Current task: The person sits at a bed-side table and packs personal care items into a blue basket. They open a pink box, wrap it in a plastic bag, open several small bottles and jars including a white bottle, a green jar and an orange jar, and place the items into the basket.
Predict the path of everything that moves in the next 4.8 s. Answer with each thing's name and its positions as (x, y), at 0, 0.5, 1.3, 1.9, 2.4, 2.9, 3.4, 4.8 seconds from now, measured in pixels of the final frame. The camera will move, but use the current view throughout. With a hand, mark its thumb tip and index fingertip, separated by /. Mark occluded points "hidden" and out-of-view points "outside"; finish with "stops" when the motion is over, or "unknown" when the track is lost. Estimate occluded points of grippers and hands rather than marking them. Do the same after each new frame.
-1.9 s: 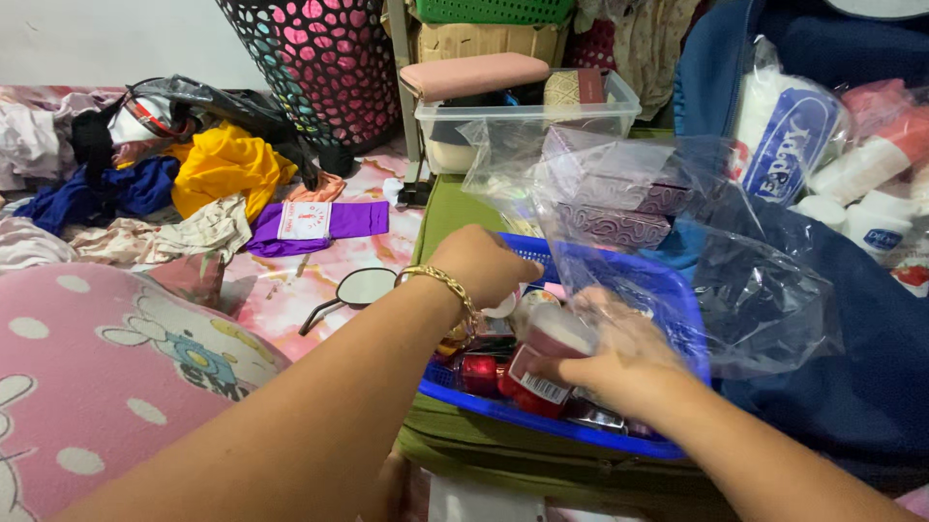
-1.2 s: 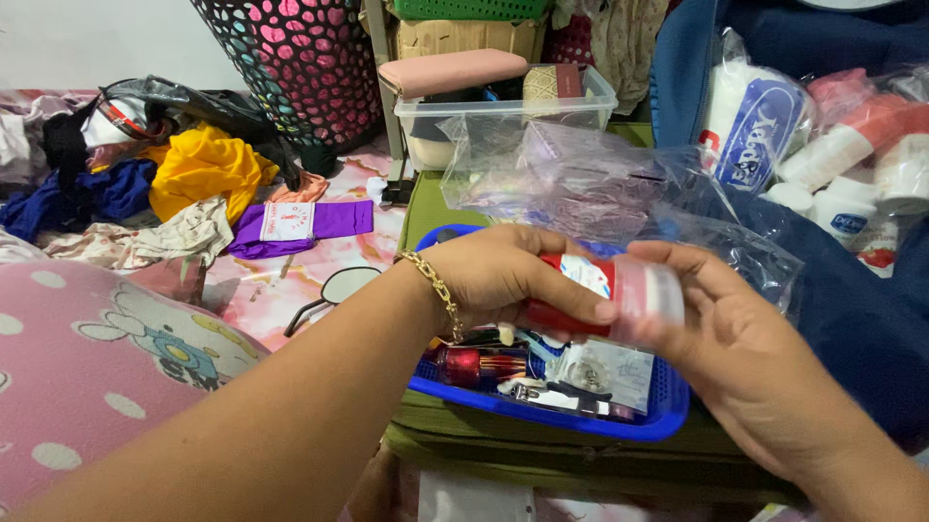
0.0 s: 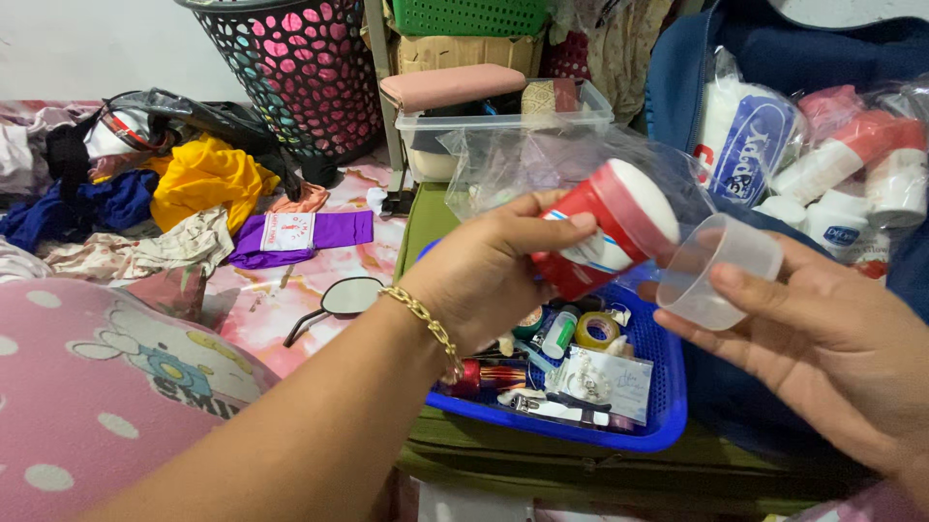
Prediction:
red deodorant stick: (604, 232) (634, 246) (633, 260) (607, 256) (582, 238) (562, 204) (605, 211) (620, 249)
translucent deodorant cap: (718, 271) (697, 298) (732, 265) (712, 254) (682, 241) (666, 223) (700, 226) (653, 285)
clear plastic bag: (566, 171) (566, 171) (566, 171) (566, 171) (566, 171) (566, 171) (566, 171) (571, 238)
left hand: (587, 214)/(597, 196) (613, 270)/(615, 203) (629, 256)/(646, 255) (602, 247)/(613, 242) (570, 208)/(572, 210) (541, 154)/(565, 165) (571, 210)/(575, 183) (544, 233)/(548, 188)
right hand: (731, 256)/(691, 245) (718, 292)/(692, 236) (764, 248)/(720, 223) (754, 260)/(740, 228) (700, 306)/(710, 186) (661, 299)/(700, 160) (734, 254)/(734, 171) (685, 275)/(666, 279)

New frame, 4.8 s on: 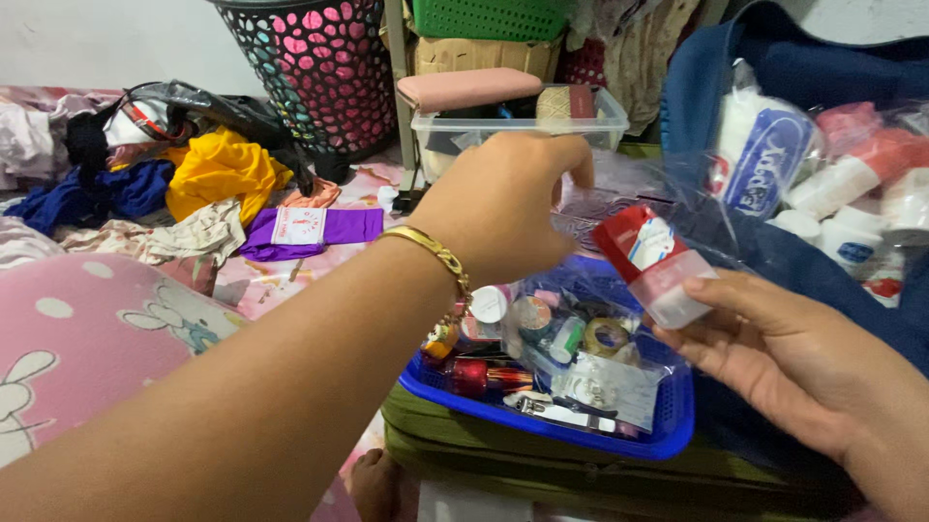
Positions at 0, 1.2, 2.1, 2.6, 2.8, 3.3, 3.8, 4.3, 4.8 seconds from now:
red deodorant stick: (643, 254) (509, 171) (521, 178) stops
translucent deodorant cap: (676, 290) hidden (516, 195) stops
white and pink roll-on bottle: (492, 297) (492, 297) (492, 297) (512, 282) (509, 277) (615, 268) (661, 270) (631, 238) (688, 200)
white roll-on cap: (488, 304) (488, 304) (488, 304) (563, 297) (595, 294) (678, 287) (738, 270) (701, 258) (754, 253)
clear plastic bag: (617, 239) (528, 196) (553, 212) (630, 185) stops
left hand: (570, 235)/(575, 191) (537, 179)/(517, 212) (484, 186)/(491, 226) (511, 276)/(498, 257) (524, 312)/(508, 273) (582, 293)/(618, 243) (623, 210)/(633, 253) (628, 182)/(622, 225) (633, 168)/(668, 200)
right hand: (704, 282)/(683, 286) (535, 191)/(528, 201) (589, 312)/(571, 323) (600, 348)/(573, 279) (605, 349)/(578, 278) (712, 263)/(682, 301) (709, 256)/(702, 271) (720, 227)/(680, 253) (759, 266)/(764, 203)

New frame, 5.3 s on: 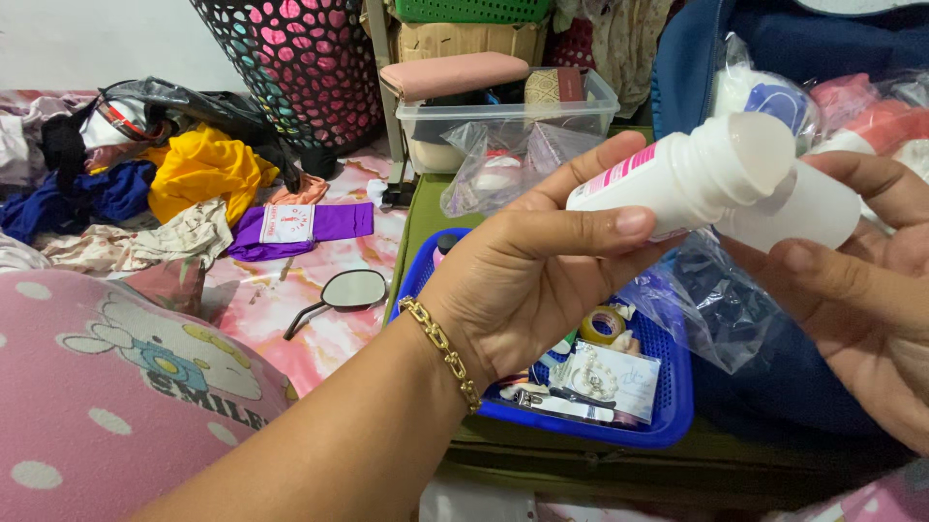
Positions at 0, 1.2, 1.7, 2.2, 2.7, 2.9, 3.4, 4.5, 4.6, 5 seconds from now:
white and pink roll-on bottle: (675, 180) (561, 213) (523, 230) (542, 234) (602, 245) (613, 252) (602, 274) (651, 262) (627, 278) (573, 254)
white roll-on cap: (795, 210) (670, 258) (613, 242) (633, 246) (692, 262) (709, 279) (677, 292) (711, 299) (683, 313) (607, 289)
clear plastic bag: (544, 167) (544, 167) (544, 167) (544, 167) (544, 167) (544, 167) (544, 167) (544, 167) (603, 221) (582, 224)
left hand: (637, 221)/(647, 144) (562, 231)/(588, 175) (527, 176)/(533, 203) (556, 185)/(563, 210) (609, 215)/(602, 231) (629, 217)/(612, 238) (605, 205)/(588, 266) (559, 253)/(523, 204) (544, 256)/(525, 218) (526, 216)/(520, 214)
right hand: (776, 247)/(805, 162) (667, 303)/(684, 225) (606, 273)/(635, 223) (633, 293)/(645, 224) (722, 251)/(680, 262) (706, 270)/(688, 292) (655, 304)/(675, 285) (744, 274)/(706, 307) (710, 289)/(679, 323) (631, 268)/(591, 289)

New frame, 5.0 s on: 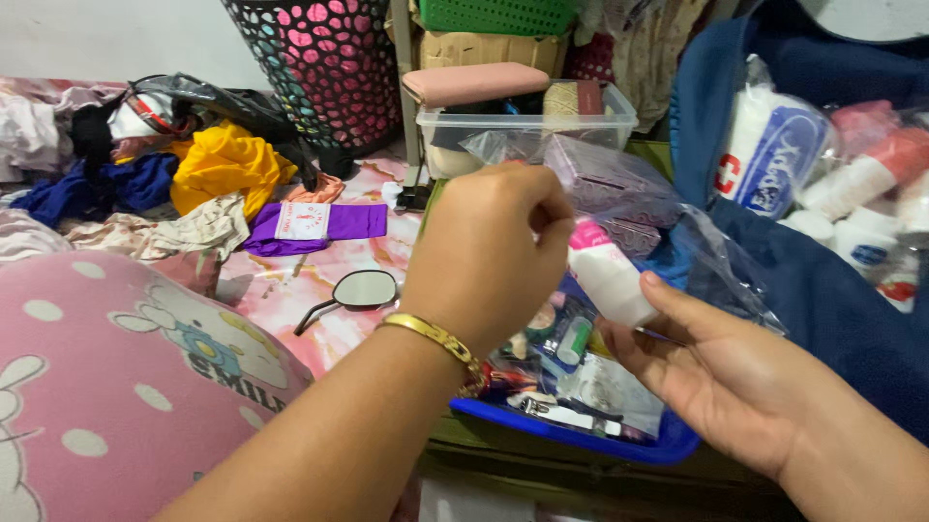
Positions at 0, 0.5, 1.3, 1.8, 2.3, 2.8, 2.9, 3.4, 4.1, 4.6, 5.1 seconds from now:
white and pink roll-on bottle: (599, 262) (538, 164) (527, 152) (544, 166) stops
small green-liquid bottle with yellow cap: (502, 336) (502, 336) (502, 336) (502, 336) (502, 336) (502, 336) (502, 336) (522, 335) (633, 303) (706, 370) (637, 327)
clear plastic bag: (624, 232) (537, 174) (513, 152) (589, 227) (650, 231) stops
left hand: (560, 223)/(555, 221) (574, 231)/(569, 219) (578, 212)/(571, 209) (583, 245)/(575, 232) (443, 217)/(442, 236) (459, 230)/(465, 236) (461, 256)/(454, 244) (479, 336)/(477, 313) (554, 259)/(567, 255) (637, 340)/(640, 338) (621, 308)/(639, 301)
right hand: (655, 279)/(613, 299) (549, 237)/(535, 232) (573, 204)/(558, 200) (644, 254)/(613, 241) (609, 466)/(547, 440) (610, 349)/(590, 254) (621, 348)/(600, 252) (627, 367)/(609, 276) (606, 342)/(595, 304) (735, 253)/(705, 307) (700, 261)/(720, 340)

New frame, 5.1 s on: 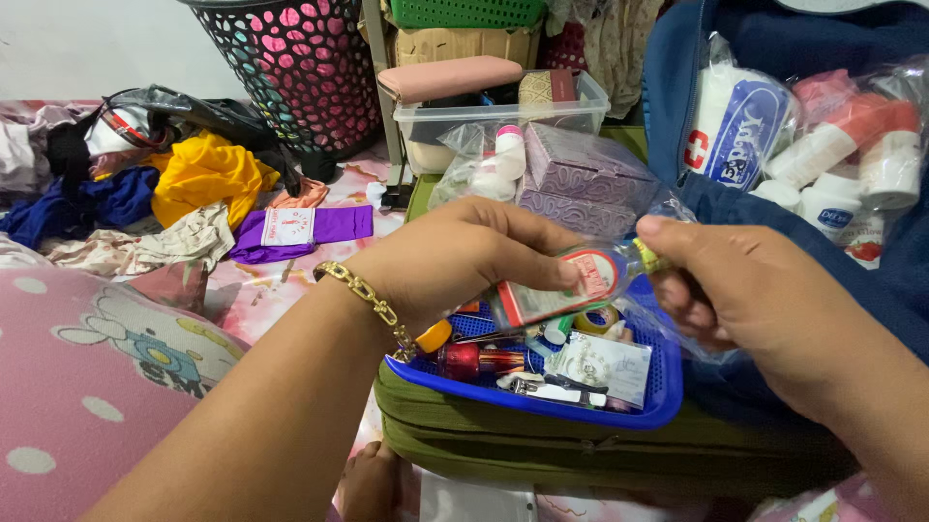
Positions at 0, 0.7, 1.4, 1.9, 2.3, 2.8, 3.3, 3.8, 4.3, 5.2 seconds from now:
small green-liquid bottle with yellow cap: (566, 284) (555, 257) (562, 263) (569, 263) (581, 277) (601, 257) (610, 286) (724, 239) (578, 298) hidden
clear plastic bag: (588, 200) (588, 200) (588, 200) (588, 200) (588, 200) (588, 200) (588, 200) (582, 231) (568, 201) (485, 157)
left hand: (577, 278)/(599, 272) (560, 224)/(572, 250) (554, 231)/(568, 253) (579, 259)/(583, 272) (598, 301)/(595, 256) (606, 272)/(600, 231) (623, 262)/(572, 244) (502, 168)/(487, 147) (512, 202)/(505, 200) (489, 193)/(482, 177)
right hand: (659, 230)/(683, 307) (652, 238)/(652, 275) (669, 268)/(656, 230) (663, 266)/(652, 239) (665, 269)/(644, 298) (709, 238)/(652, 255) (665, 287)/(638, 272) (772, 247)/(740, 250) (632, 297)/(606, 308) (490, 198)/(483, 187)

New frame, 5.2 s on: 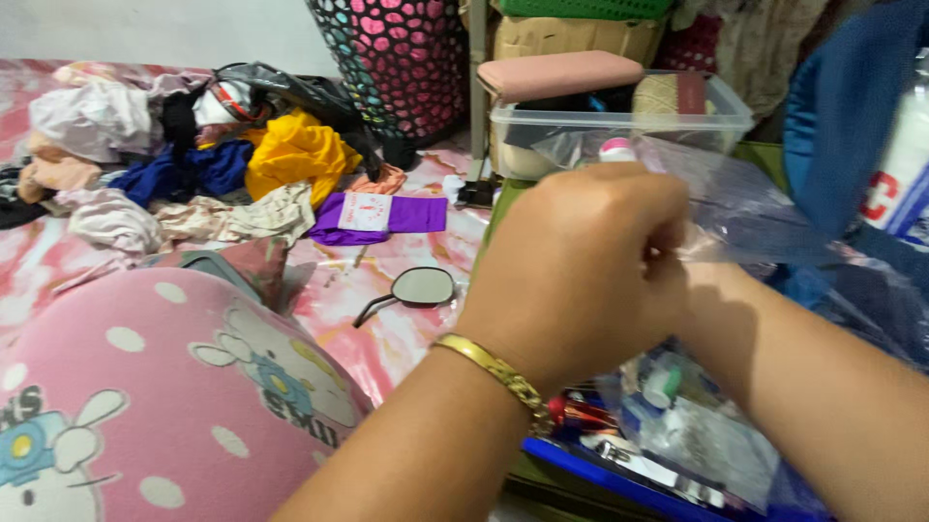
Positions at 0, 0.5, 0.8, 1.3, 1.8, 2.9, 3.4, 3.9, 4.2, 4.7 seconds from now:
clear plastic bag: (726, 246) (710, 242) (705, 255) (763, 305) (835, 344) (835, 344) (835, 344) (835, 344) (785, 308) (802, 310)
small orange jar: (556, 403) (556, 403) (556, 403) (556, 403) (556, 403) hidden hidden (594, 339) (611, 314) (653, 378)
small green jar: (622, 350) (622, 350) (622, 350) (622, 350) (622, 350) (622, 350) (622, 350) (622, 350) (613, 351) (658, 395)
small white sachet: (714, 444) (714, 444) (714, 444) (714, 444) (714, 444) (740, 414) (757, 403) (775, 391) stops
left hand: (668, 260)/(664, 241) (659, 262)/(650, 259) (648, 254)/(622, 249) (640, 236)/(633, 240) (565, 274)/(562, 281) (530, 342)/(537, 338) (552, 338)/(553, 331) (576, 299)/(592, 289) (582, 263)/(587, 192) (648, 281)/(658, 298)
right hand: (602, 225)/(592, 209) (588, 247)/(587, 229) (588, 265)/(584, 243) (789, 405)/(743, 393) (830, 443)/(790, 346) (736, 434)/(722, 403) (763, 417)/(755, 380) (625, 388)/(610, 334) (617, 385)/(619, 361) (621, 432)/(632, 377)

